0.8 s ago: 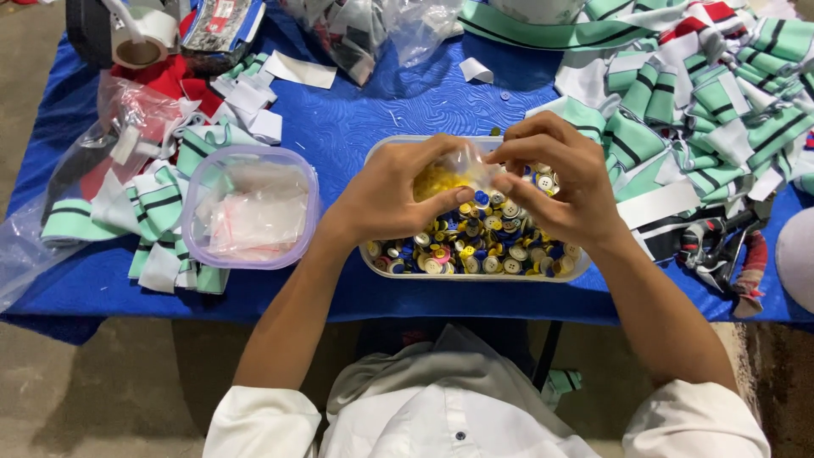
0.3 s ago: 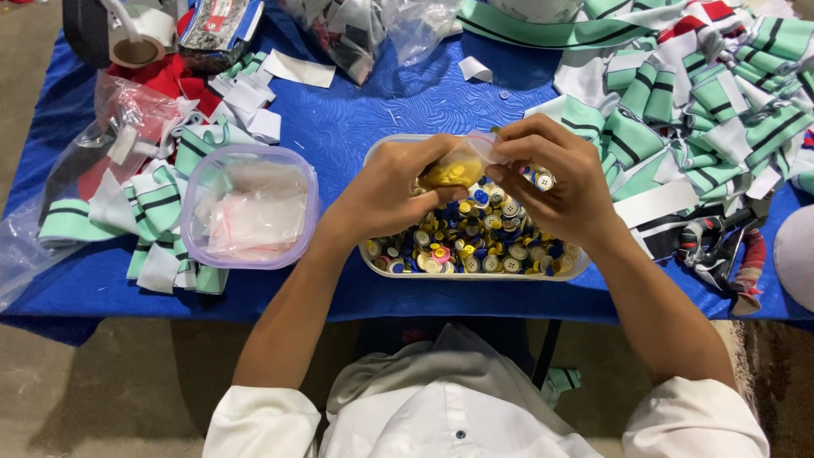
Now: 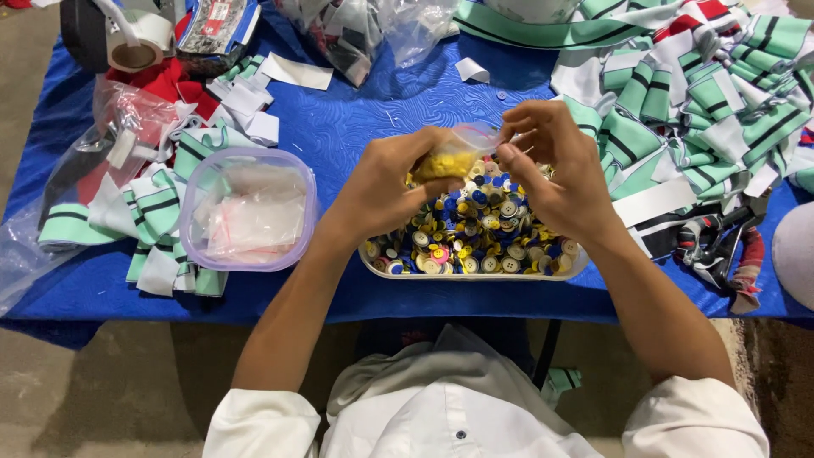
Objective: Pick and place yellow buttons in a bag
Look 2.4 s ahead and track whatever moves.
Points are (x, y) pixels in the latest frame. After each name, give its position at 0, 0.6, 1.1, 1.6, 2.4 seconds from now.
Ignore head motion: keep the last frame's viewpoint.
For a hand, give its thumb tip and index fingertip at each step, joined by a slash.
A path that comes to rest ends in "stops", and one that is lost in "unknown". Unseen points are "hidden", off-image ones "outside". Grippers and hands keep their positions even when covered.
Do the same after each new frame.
small clear bag of yellow buttons: (453, 155) (437, 148) (441, 150) (434, 154) (433, 155)
left hand: (458, 189)/(461, 148) (447, 172)/(452, 138) (453, 170)/(449, 150) (448, 171)/(451, 152) (455, 170)/(458, 140)
right hand: (505, 148)/(509, 114) (459, 224)/(447, 191) (471, 206)/(459, 194) (483, 181)/(463, 171) (495, 178)/(469, 164)

